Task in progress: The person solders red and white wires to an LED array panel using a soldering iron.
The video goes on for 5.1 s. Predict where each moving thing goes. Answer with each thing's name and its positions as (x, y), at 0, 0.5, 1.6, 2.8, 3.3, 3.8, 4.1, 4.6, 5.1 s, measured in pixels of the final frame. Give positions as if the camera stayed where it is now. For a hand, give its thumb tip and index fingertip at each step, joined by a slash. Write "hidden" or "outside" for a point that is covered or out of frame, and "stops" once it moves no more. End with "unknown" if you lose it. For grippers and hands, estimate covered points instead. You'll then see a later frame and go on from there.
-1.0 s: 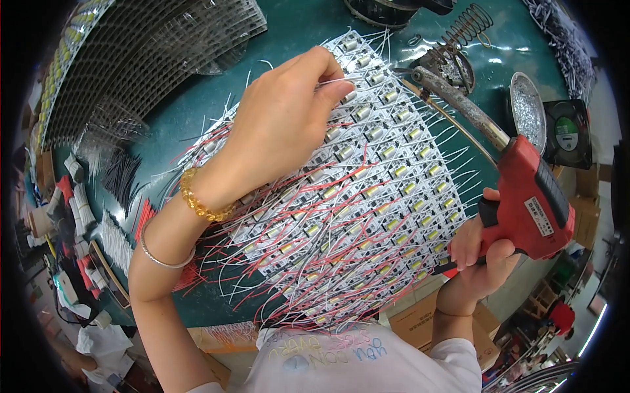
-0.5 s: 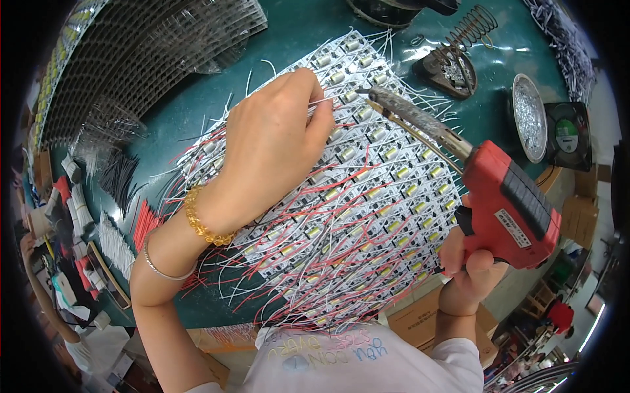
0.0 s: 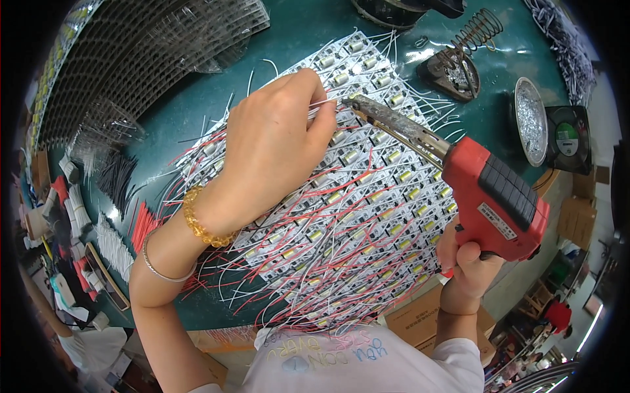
red soldering gun: (480, 187) (492, 197) (489, 205) (488, 205) (498, 210) (507, 236) (491, 226) (493, 230) (511, 243)
thin white wires: (323, 101) (323, 102) (339, 121) (336, 120) (330, 118) (357, 144) (355, 144) (356, 144) (349, 143)
left hand: (330, 106)/(313, 107) (330, 107)/(313, 108) (344, 126)/(331, 125) (340, 125)/(325, 125) (334, 124)/(321, 124) (362, 150)/(347, 148) (357, 146)/(343, 147) stops
right hand: (460, 252)/(464, 201) (470, 265)/(471, 199) (486, 268)/(468, 219) (479, 262)/(464, 214) (489, 270)/(473, 212) (492, 294)/(479, 229) (474, 286)/(468, 233) (478, 289)/(471, 232) (493, 300)/(485, 234)

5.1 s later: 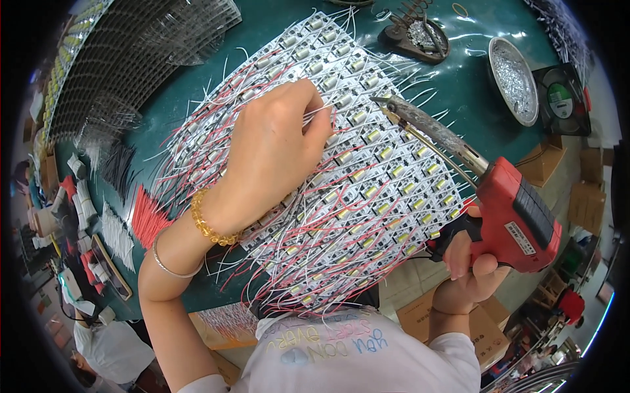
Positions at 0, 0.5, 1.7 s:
red soldering gun: (506, 204) (505, 221) (487, 219)
thin white wires: (319, 110) (328, 125) hidden
left hand: (324, 111)/(311, 113) (337, 127)/(324, 129) unknown
right hand: (491, 267)/(478, 201) (492, 280)/(476, 215) (470, 274)/(463, 221)

